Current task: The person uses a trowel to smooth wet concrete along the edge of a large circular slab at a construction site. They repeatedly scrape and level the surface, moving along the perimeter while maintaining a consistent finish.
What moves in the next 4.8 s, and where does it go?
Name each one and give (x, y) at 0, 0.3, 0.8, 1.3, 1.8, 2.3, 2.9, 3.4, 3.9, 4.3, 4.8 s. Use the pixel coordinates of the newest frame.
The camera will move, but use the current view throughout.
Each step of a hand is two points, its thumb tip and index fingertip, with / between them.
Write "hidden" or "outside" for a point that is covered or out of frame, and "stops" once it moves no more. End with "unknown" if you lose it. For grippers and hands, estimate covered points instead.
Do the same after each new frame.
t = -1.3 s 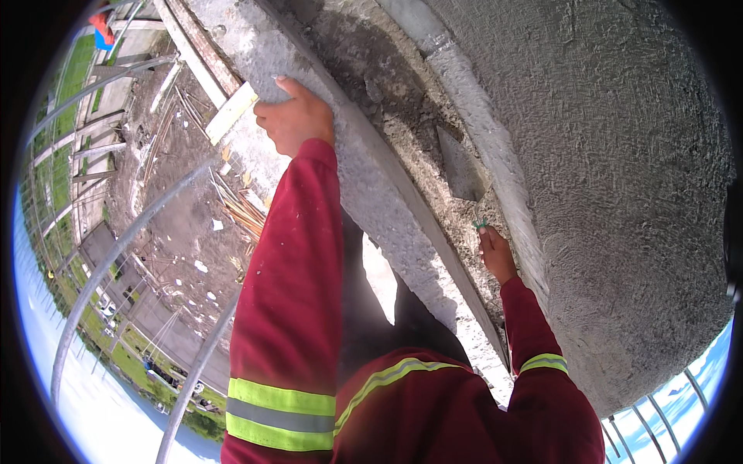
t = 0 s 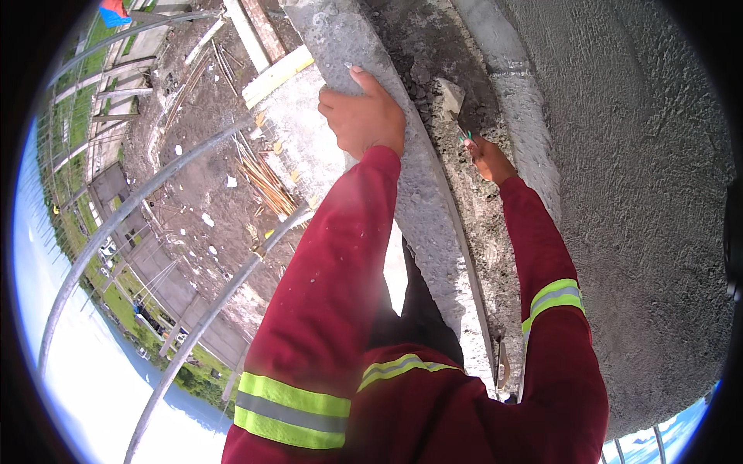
steel trowel with green handle: (455, 110) (461, 115) (521, 112) (209, 150) outside (470, 73) (443, 68) (480, 170) (465, 156) (487, 154) (466, 184)
left hand: (357, 71)/(330, 94) (358, 71)/(330, 93) (373, 68)/(348, 86) (404, 56)/(364, 66) (380, 66)/(349, 79) (357, 69)/(329, 92) (353, 68)/(324, 94) stops
right hand: (468, 146)/(471, 151) (483, 142)/(479, 153) (547, 155)/(539, 170) (256, 200)/(281, 185) (450, 129)/(458, 119) (475, 119)/(482, 123) (459, 106)/(468, 107) (494, 205)/(502, 208) (476, 199)/(485, 198) (483, 196)/(489, 201) (470, 226)/(473, 229)

